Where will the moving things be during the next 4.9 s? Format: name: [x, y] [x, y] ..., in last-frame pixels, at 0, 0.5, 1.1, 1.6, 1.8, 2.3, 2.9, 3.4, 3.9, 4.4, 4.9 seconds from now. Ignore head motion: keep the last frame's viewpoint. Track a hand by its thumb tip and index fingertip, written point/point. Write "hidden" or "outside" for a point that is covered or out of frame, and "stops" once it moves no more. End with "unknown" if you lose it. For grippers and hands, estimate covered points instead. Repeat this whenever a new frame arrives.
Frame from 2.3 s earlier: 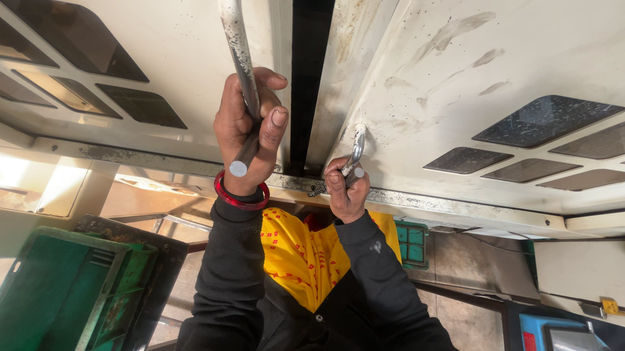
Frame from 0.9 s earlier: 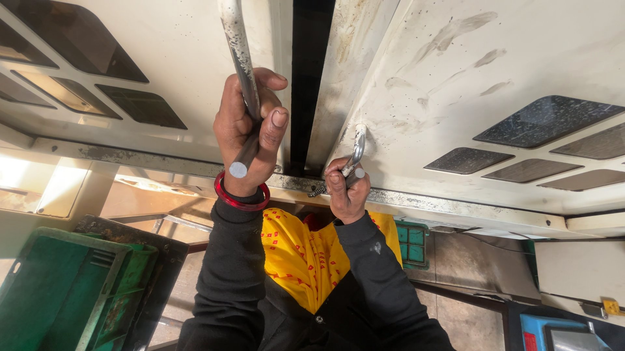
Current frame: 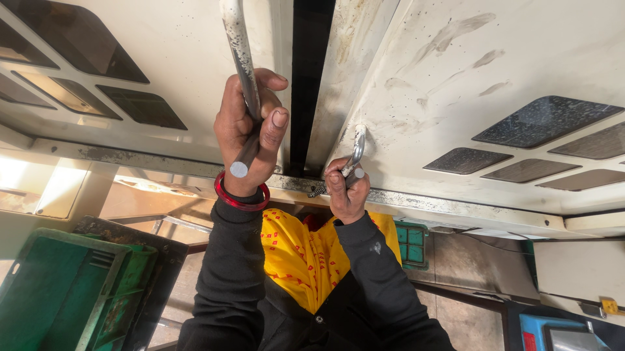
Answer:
left hand: [284, 107]/[276, 88] [285, 108]/[276, 86] [285, 108]/[275, 87] [286, 106]/[277, 84] [288, 105]/[277, 84] [287, 104]/[277, 81] [288, 105]/[278, 78] [285, 102]/[274, 78] [284, 99]/[270, 73] stops

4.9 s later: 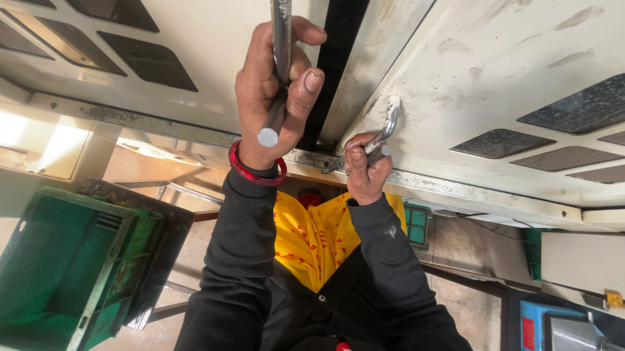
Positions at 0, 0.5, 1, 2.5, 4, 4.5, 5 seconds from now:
left hand: [319, 72]/[302, 34] [318, 73]/[305, 41] [318, 70]/[305, 46] [320, 71]/[308, 44] [319, 73]/[305, 42] [311, 66]/[301, 51] [315, 69]/[308, 52]

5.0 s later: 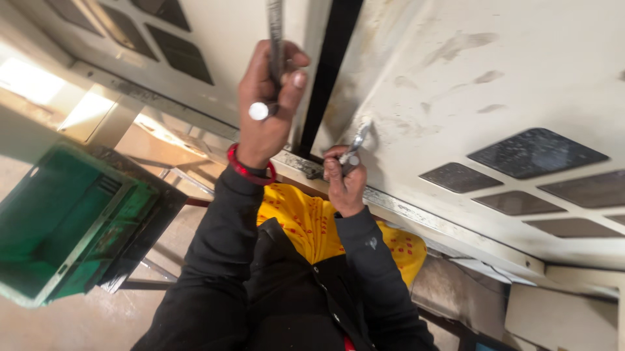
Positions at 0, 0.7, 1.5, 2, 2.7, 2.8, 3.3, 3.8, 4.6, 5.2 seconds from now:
cream sliding machine door with windows: [210, 41] [210, 41] [210, 41] [200, 25] [184, 13] [179, 11] [94, 7] [82, 34] outside outside
cream sliding machine door with windows: [462, 123] [462, 123] [462, 123] [459, 121] [467, 129] [473, 135] [542, 174] [561, 225] hidden hidden
plain steel rod: [264, 107] [273, 104] [257, 108] [252, 109] [237, 100] [231, 95] [92, 3] outside outside [250, 42]
plain steel rod: [350, 164] [347, 167] [343, 165] [348, 164] [353, 171] [358, 174] [453, 212] [375, 186] [277, 155] [279, 142]
shiny machined steel shaft: hidden hidden hidden hidden hidden hidden hidden hidden outside [187, 19]
left hand: [301, 76]/[299, 63] [309, 78]/[306, 58] [299, 71]/[294, 56] [298, 79]/[296, 60] [288, 75]/[286, 52] [280, 73]/[278, 52] outside/[147, 11] outside/[92, 2] [202, 6]/outside [244, 50]/[255, 45]
right hand: [330, 160]/[328, 157] [327, 160]/[331, 150] [323, 156]/[327, 148] [328, 158]/[327, 156] [335, 164]/[334, 163] [339, 167]/[338, 166] [441, 201]/[436, 197] [574, 237]/[569, 235] [278, 150]/[272, 138] [277, 142]/[276, 134]

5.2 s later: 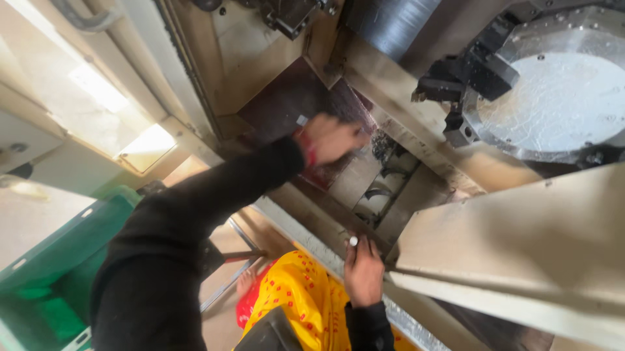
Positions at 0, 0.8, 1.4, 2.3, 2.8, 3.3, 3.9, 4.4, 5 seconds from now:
plain steel rod: [355, 134] [274, 179] [282, 164] [277, 158] [275, 154] [310, 241] outside [476, 346] [486, 338]
plain steel rod: [353, 245] [356, 48] [355, 31] [353, 2] [353, 10] hidden hidden hidden hidden
shiny machined steel shaft: [305, 100] [277, 172] [284, 153] [278, 147] [278, 145] [269, 170] outside [562, 251] [479, 259]
shiny machined steel shaft: hidden hidden hidden hidden hidden hidden outside outside [524, 288]
left hand: [347, 140]/[358, 137] [271, 187]/[280, 166] [279, 169]/[285, 145] [275, 162]/[280, 141] [274, 160]/[280, 142] [282, 166]/[285, 161] outside [579, 253]/[562, 253] [485, 222]/[493, 229]
right hand: [351, 245]/[352, 235] [377, 59]/[374, 56] [364, 13]/[388, 17] outside [350, 17]/[359, 14] [300, 234]/[312, 212] outside outside/[488, 349] [476, 342]/[480, 347]

